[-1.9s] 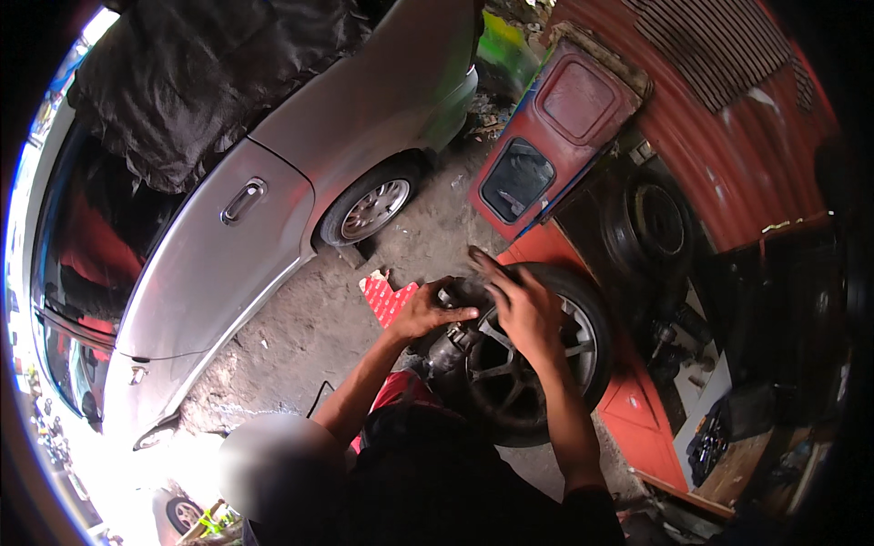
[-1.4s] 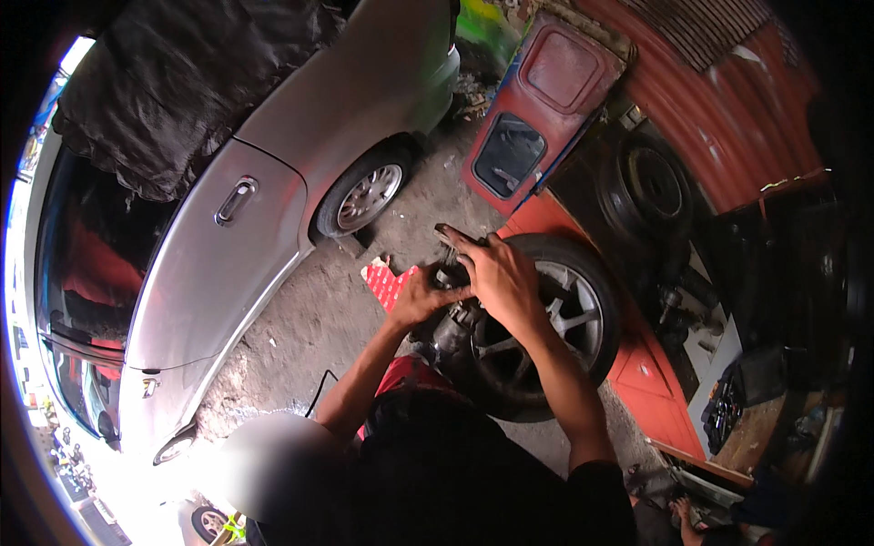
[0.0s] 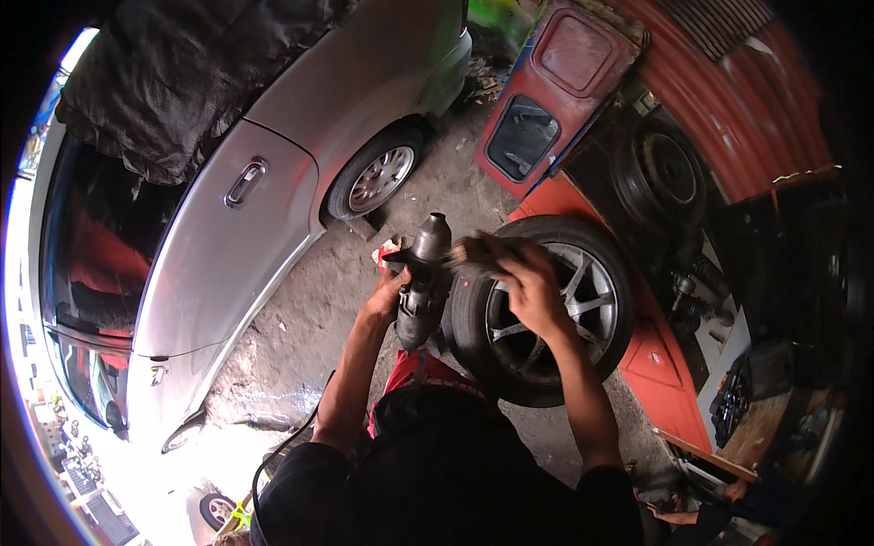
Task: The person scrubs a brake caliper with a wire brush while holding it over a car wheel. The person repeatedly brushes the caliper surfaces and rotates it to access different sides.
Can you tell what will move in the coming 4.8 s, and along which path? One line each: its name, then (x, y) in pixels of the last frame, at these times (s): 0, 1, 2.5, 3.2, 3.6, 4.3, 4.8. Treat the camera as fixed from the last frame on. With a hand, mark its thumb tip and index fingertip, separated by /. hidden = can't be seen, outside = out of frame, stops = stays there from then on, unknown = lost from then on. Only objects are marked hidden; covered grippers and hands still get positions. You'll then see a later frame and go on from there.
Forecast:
wire brush with wooden handle: (489, 257) (545, 273) (542, 306) (578, 371) (594, 402) (662, 423) (703, 386)
cylindrical metal starter motor: (425, 283) (442, 295) (466, 288) (538, 394) (558, 436) (619, 457) (688, 394)
left hand: (406, 274)/(416, 256) (432, 289)/(451, 275) (456, 267)/(461, 263) (519, 375)/(526, 366) (534, 423)/(543, 406) (607, 445)/(617, 431) (683, 380)/(681, 376)
right hand: (502, 273)/(488, 235) (552, 285)/(541, 260) (534, 313)/(536, 296) (574, 382)/(568, 356) (592, 414)/(583, 397) (664, 426)/(659, 417) (705, 392)/(697, 377)

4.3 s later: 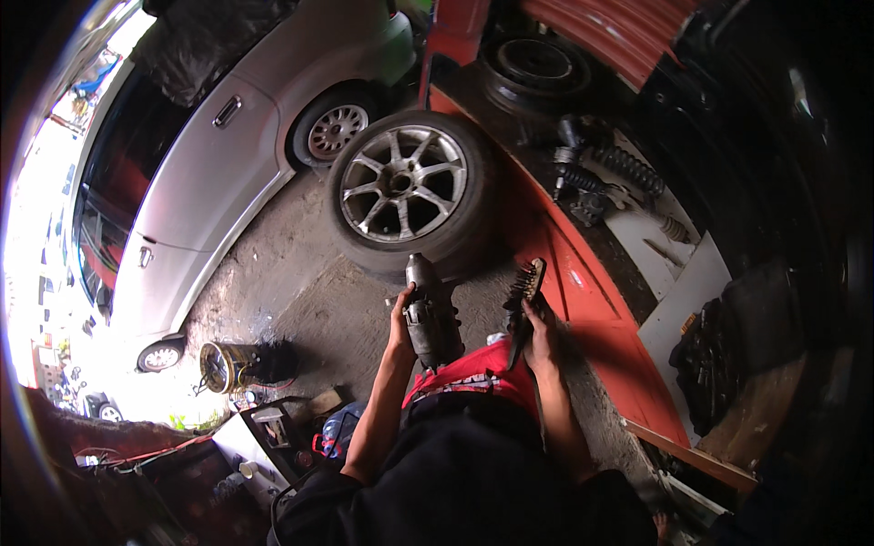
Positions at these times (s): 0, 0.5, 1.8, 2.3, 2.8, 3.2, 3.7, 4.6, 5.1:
wire brush with wooden handle: (524, 300) (619, 281) (664, 288) (669, 273) (677, 244) (612, 220) (615, 219) (609, 229) (633, 233)
cylindrical metal starter motor: (429, 313) (559, 278) (639, 276) (647, 258) (622, 288) stops
round metal housing (caliper or water pump): (587, 207) (587, 207) (587, 207) (587, 207) (587, 207) (583, 215) (579, 219) (559, 227) (544, 248)
left hand: (407, 285)/(444, 291) (560, 248)/(573, 261) (664, 265)/(653, 252) (660, 247)/(657, 239) (595, 230)/(589, 226) (586, 233)/(563, 208) (585, 236)/(567, 212) (536, 220)/(542, 213) (521, 237)/(532, 233)
right hand: (524, 303)/(522, 294) (617, 282)/(609, 272) (659, 278)/(657, 280) (662, 258)/(665, 264) (663, 233)/(672, 234) (598, 224)/(604, 215) (599, 220)/(605, 212) (595, 228)/(598, 232) (618, 230)/(622, 228)

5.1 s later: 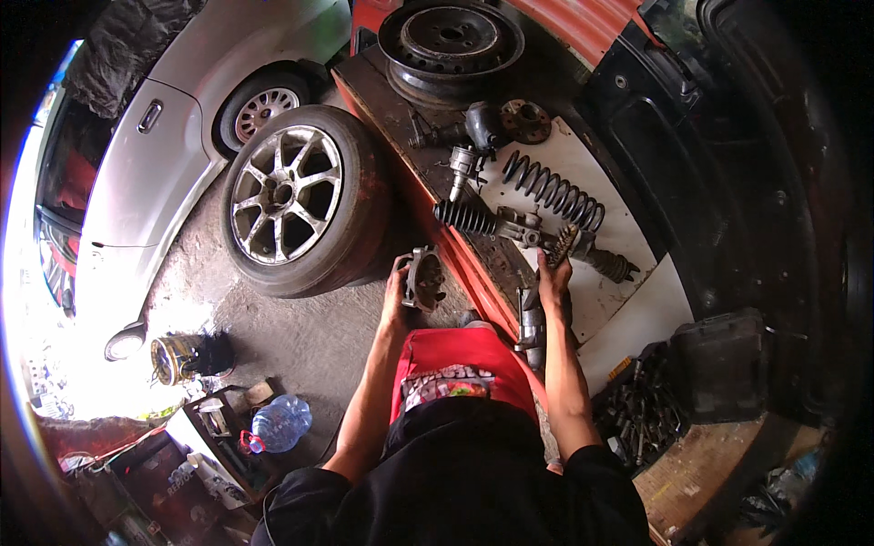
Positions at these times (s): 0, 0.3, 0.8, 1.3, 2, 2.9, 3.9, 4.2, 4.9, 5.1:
wire brush with wooden handle: (560, 254) (561, 253) (555, 255) (554, 253) (573, 312) (602, 274) (597, 261) (506, 274) (369, 232) (339, 217)
round metal housing (caliper or water pump): (423, 278) (461, 279) (496, 286) (492, 293) (490, 302) (543, 283) (468, 313) (409, 298) (316, 254) (300, 231)
left hand: (398, 264)/(420, 254) (441, 262)/(457, 256) (477, 268)/(493, 269) (460, 285)/(488, 283) (458, 300)/(483, 287) (510, 273)/(527, 267) (429, 299)/(457, 277) (389, 294)/(406, 274) (295, 243)/(317, 224) (277, 225)/(303, 203)
right hand: (538, 251)/(546, 246) (539, 250)/(546, 247) (534, 251)/(545, 243) (536, 249)/(542, 245) (556, 316)/(560, 307) (580, 280)/(587, 270) (570, 273)/(586, 268) (482, 302)/(495, 263) (371, 243)/(384, 214) (337, 229)/(350, 199)

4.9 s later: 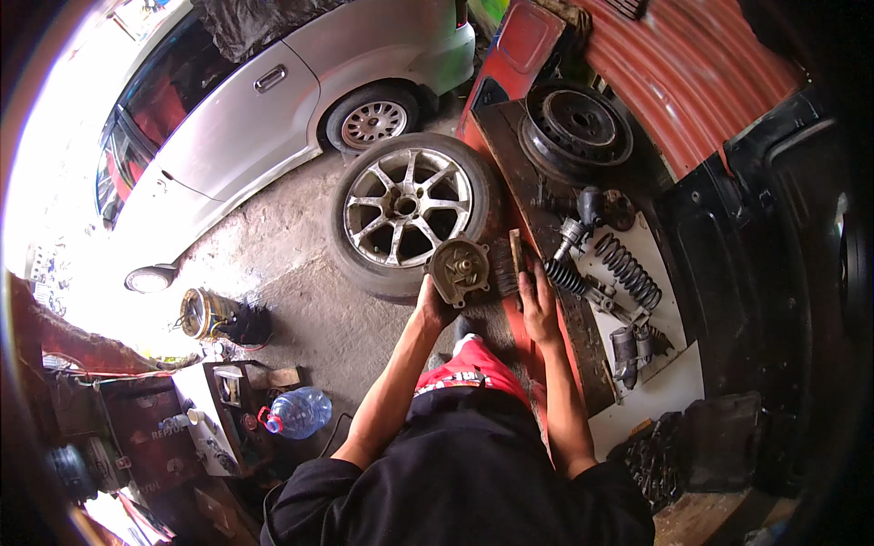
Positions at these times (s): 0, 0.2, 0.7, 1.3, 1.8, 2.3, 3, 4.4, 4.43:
wire brush with wooden handle: (516, 268) (501, 248) (466, 192) (431, 168) (442, 136) (429, 145) (450, 177) (475, 166) (475, 167)
round metal housing (caliper or water pump): (460, 270) (454, 248) (435, 212) (409, 186) (401, 169) (404, 166) (396, 171) (416, 175) (417, 174)
left hand: (439, 255)/(464, 246) (428, 234)/(458, 224) (412, 188)/(440, 190) (398, 163)/(418, 166) (390, 149)/(411, 153) (392, 152)/(408, 156) (382, 153)/(399, 153) (390, 163)/(407, 170) (389, 161)/(405, 167)
right hand: (521, 277)/(527, 258) (502, 258)/(510, 238) (464, 207)/(467, 168) (431, 186)/(430, 147) (433, 149)/(443, 118) (429, 164)/(427, 124) (449, 196)/(449, 163) (437, 171)/(468, 152) (437, 171)/(468, 153)

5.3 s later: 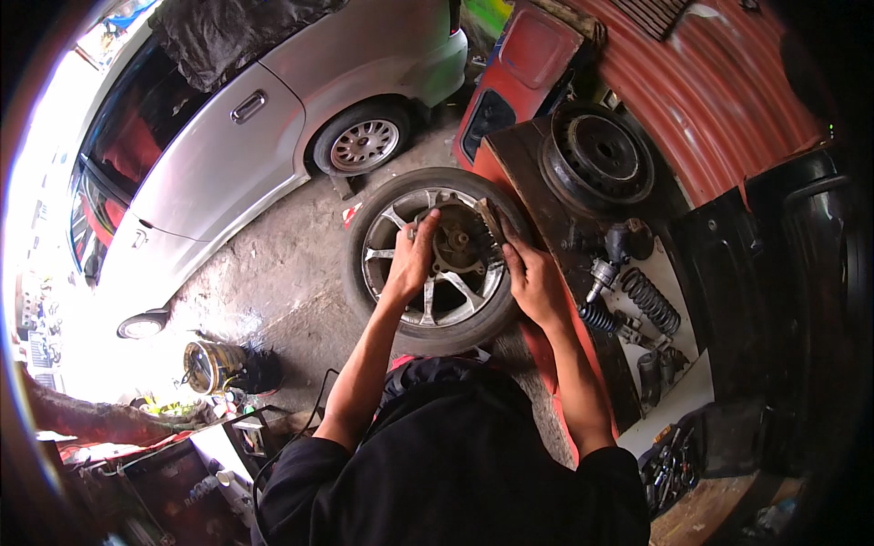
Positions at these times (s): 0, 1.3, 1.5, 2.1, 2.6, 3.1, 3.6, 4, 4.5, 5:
wire brush with wooden handle: (494, 232) (490, 223) (493, 237) (519, 254) (521, 248) (524, 243) (514, 240) (539, 240) (505, 225) (503, 232)
round metal housing (caliper or water pump): (457, 238) (446, 230) (453, 238) (478, 260) (475, 248) (478, 242) (462, 264) (440, 249) (450, 234) (441, 218)
left hand: (429, 210)/(437, 229) (431, 215)/(406, 207) (448, 226)/(427, 212) (464, 278)/(479, 232) (457, 264)/(488, 240) (430, 242)/(445, 207) (454, 251)/(446, 233) (414, 225)/(443, 223) (467, 248)/(426, 218) (459, 225)/(423, 200)
right hand: (505, 250)/(501, 222) (496, 244)/(492, 205) (501, 256)/(494, 219) (519, 240)/(508, 226) (501, 252)/(511, 209) (508, 245)/(516, 203) (494, 234)/(499, 205) (522, 234)/(529, 212) (499, 235)/(515, 206) (499, 241)/(508, 213)

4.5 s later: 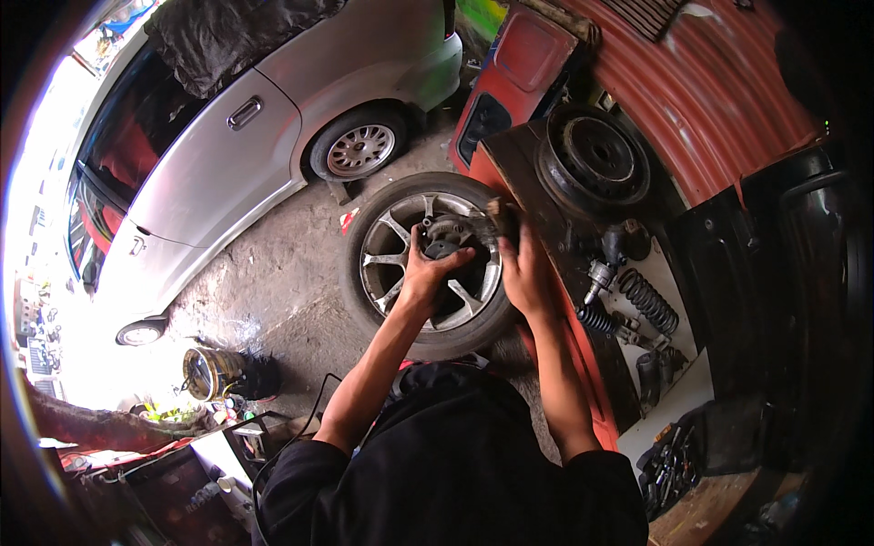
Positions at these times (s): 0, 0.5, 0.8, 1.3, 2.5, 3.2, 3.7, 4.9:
wire brush with wooden handle: (503, 229) (501, 236) (495, 221) (519, 239) (483, 264) (477, 256) (474, 246) (470, 236)
round metal housing (caliper or water pump): (448, 239) (439, 224) (440, 219) (435, 246) (447, 245) (444, 241) (436, 226) (430, 214)
left hand: (465, 253)/(424, 223) (458, 231)/(421, 206) (451, 222)/(415, 201) (401, 214)/(441, 212) (431, 217)/(449, 218) (431, 221)/(434, 219) (429, 206)/(420, 203) (432, 197)/(403, 200)
right hand: (497, 240)/(512, 211) (497, 246)/(505, 217) (494, 230)/(507, 202) (526, 235)/(538, 213) (490, 245)/(486, 225) (474, 254)/(480, 232) (474, 240)/(482, 216) (469, 230)/(477, 216)

